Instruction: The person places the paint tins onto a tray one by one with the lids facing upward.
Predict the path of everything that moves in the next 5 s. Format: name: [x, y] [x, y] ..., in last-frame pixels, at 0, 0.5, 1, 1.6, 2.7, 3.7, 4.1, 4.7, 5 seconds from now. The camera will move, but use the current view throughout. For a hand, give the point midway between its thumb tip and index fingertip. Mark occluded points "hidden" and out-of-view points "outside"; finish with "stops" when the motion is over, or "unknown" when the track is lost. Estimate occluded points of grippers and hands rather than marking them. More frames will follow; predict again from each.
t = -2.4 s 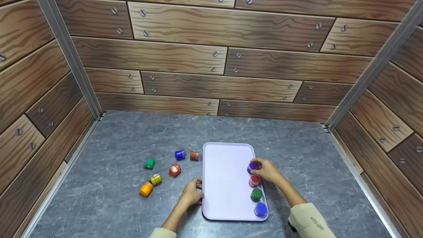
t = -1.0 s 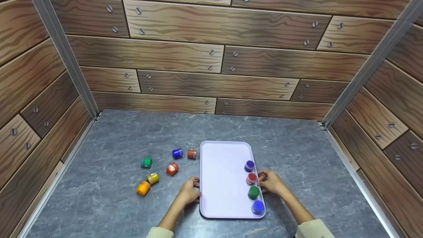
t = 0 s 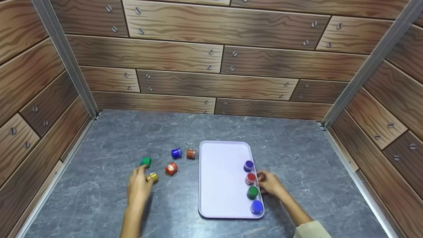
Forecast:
orange paint tin: [143, 187] [144, 187] [143, 186] [143, 186] [148, 182] [176, 181] [185, 184] [200, 192] [207, 196]
left hand: [158, 173] [150, 185] [152, 188] [152, 188] [158, 183] [186, 182] [194, 185] [209, 193] [215, 196]

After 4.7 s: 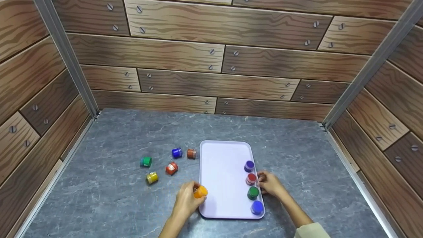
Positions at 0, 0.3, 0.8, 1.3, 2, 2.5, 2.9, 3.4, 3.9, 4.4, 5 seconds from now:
orange paint tin: [200, 192] [207, 196] [209, 202] [208, 207] stops
left hand: [209, 193] [215, 196] [216, 202] [215, 208] [212, 194] [187, 175] [164, 171] [157, 178] [157, 175] stops

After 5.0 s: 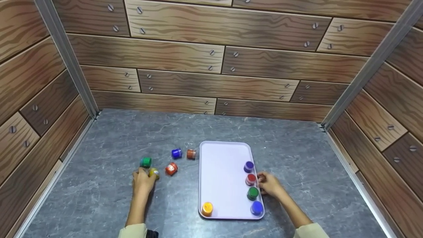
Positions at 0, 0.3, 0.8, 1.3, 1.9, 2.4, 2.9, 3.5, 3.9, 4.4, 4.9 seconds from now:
yellow paint tin: [154, 174] [156, 175] [157, 174] [158, 174] [159, 174] [160, 175] [163, 174] [174, 174] [182, 176] [191, 177] [199, 180]
left hand: [158, 174] [161, 175] [163, 174] [166, 174] [166, 174] [168, 176] [172, 174] [183, 174] [191, 176] [199, 177] [208, 181]

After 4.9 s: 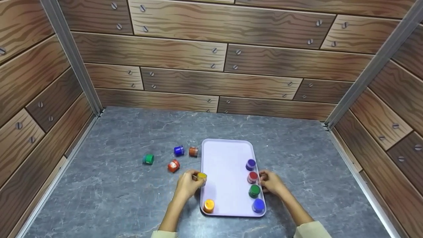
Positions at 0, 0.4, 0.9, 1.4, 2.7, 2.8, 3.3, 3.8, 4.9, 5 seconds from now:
yellow paint tin: [201, 177] [206, 181] [208, 186] stops
red-orange paint tin: [173, 166] [173, 166] [173, 166] [173, 166] [173, 166] [173, 166] [175, 164] [175, 164] [180, 162] [181, 162]
left hand: [210, 179] [214, 183] [215, 188] [216, 190] [183, 162] [183, 163] [183, 166] [184, 167] [188, 165] [190, 164]

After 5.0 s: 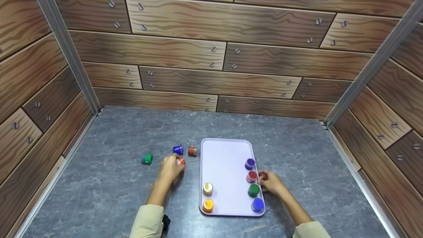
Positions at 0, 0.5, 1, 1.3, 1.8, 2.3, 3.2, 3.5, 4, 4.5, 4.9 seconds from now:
red-orange paint tin: [180, 161] [188, 162] [196, 163] [198, 164] [201, 165] [204, 167] [207, 171] [207, 173] stops
left hand: [189, 164] [197, 165] [204, 166] [206, 166] [210, 168] [211, 169] [214, 172] [215, 174] [215, 174] [211, 168] [193, 158]

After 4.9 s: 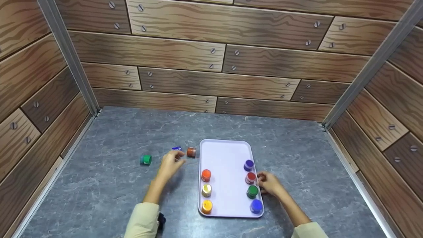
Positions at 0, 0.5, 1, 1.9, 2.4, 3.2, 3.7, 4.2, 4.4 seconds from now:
light green paint tin: [146, 160] [146, 160] [147, 160] [148, 160] [148, 161] [152, 161] [156, 160] [164, 156] [168, 155]
left hand: [192, 159] [172, 160] [158, 158] [152, 157] [155, 161] [158, 161] [162, 157] [170, 154] [176, 153]

